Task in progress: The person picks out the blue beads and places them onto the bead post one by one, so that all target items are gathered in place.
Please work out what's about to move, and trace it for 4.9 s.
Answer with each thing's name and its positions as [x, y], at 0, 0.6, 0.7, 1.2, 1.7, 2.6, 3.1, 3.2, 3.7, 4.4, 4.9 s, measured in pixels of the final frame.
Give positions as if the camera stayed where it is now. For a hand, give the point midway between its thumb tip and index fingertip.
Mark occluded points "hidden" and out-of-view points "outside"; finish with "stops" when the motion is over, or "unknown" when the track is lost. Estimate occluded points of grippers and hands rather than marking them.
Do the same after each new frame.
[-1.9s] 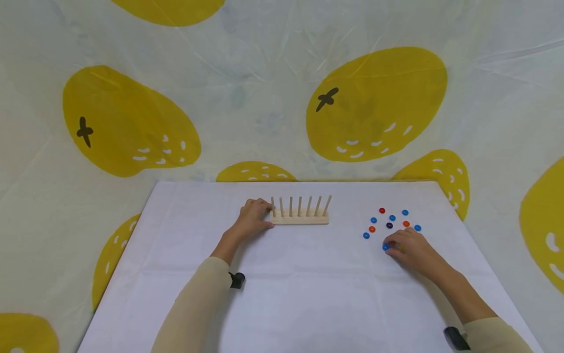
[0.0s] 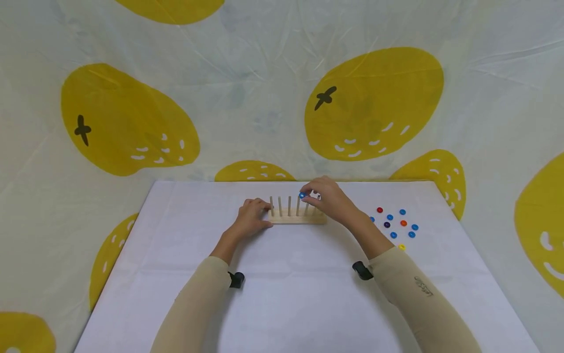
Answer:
blue bead: [301, 195] [279, 193] [276, 193] [270, 197] [271, 198] [272, 214] stops
right hand: [308, 198] [284, 196] [281, 195] [275, 199] [276, 200] [278, 200] [281, 198] [283, 198] [308, 201] [354, 214] [368, 231]

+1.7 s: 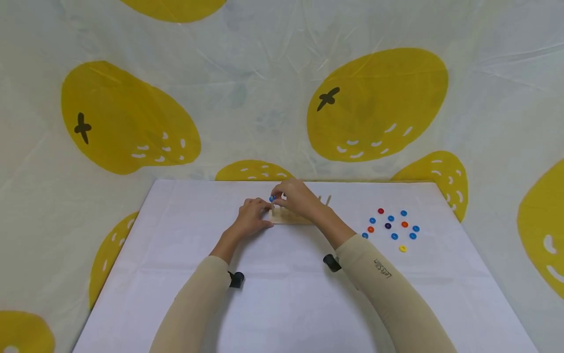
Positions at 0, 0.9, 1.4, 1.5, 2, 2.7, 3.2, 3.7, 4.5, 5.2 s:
blue bead: [272, 198] [274, 214] stops
blue bead: [365, 235] [365, 235] [365, 235] [365, 235] [365, 235] [365, 235] [365, 235] [365, 236] [364, 236] [345, 212]
right hand: [277, 201] [279, 201] [282, 199] [284, 198] [309, 202] [355, 216] [369, 232] [371, 238] [370, 239] [351, 215]

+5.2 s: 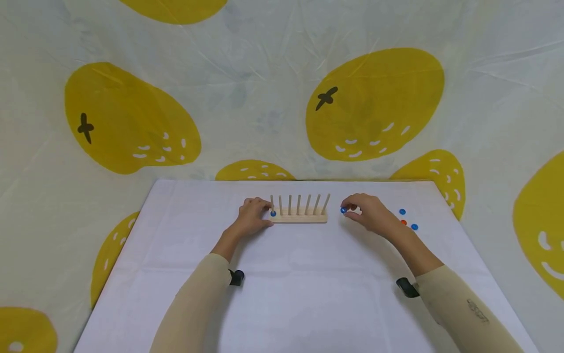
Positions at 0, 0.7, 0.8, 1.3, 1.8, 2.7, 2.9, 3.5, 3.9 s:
blue bead: [344, 210] [309, 191] [304, 190] [285, 190] [274, 193] [271, 197] stops
right hand: [349, 213] [314, 193] [309, 194] [291, 192] [278, 195] [276, 199] stops

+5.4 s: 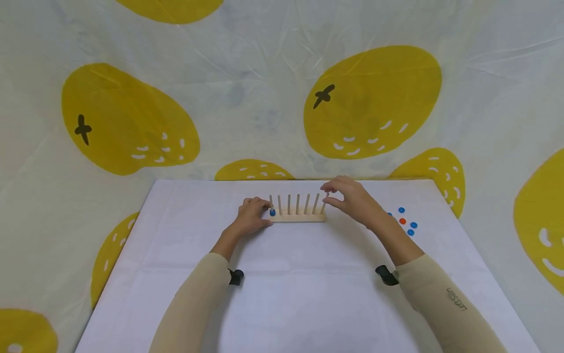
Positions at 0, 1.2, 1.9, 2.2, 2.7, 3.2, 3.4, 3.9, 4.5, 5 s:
blue bead: [370, 218] [370, 218] [370, 217] [370, 217] [364, 204] [350, 193] [342, 186] [316, 181] [285, 185] [272, 190]
right hand: [329, 197] [376, 216] [377, 220] [376, 219] [370, 208] [356, 195] [348, 189] [322, 184] [290, 187] [276, 192]

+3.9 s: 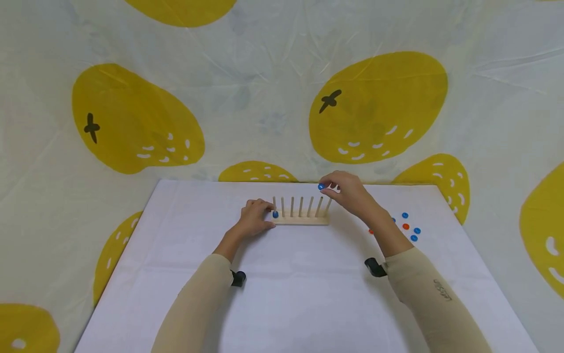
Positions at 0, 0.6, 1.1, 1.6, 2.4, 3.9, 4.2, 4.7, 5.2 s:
blue bead: [321, 186] [290, 189] [276, 194] [275, 198] [274, 199] [275, 211] stops
right hand: [326, 189] [295, 192] [280, 196] [278, 201] [280, 202] [320, 199] [343, 203] [386, 216] [402, 234]

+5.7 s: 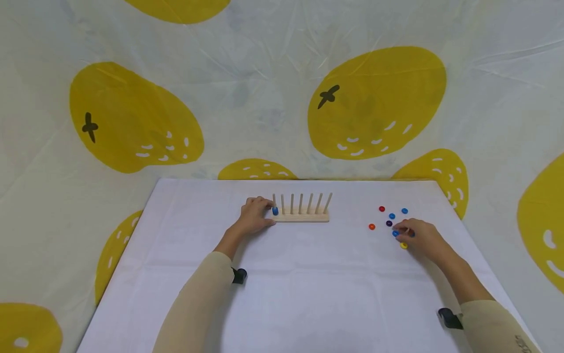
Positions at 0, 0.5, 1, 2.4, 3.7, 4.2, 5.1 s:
blue bead: [396, 233] [395, 233] [389, 224] [308, 187] [273, 194] [274, 196] [274, 203]
right hand: [401, 236] [402, 236] [396, 229] [313, 190] [277, 197] stops

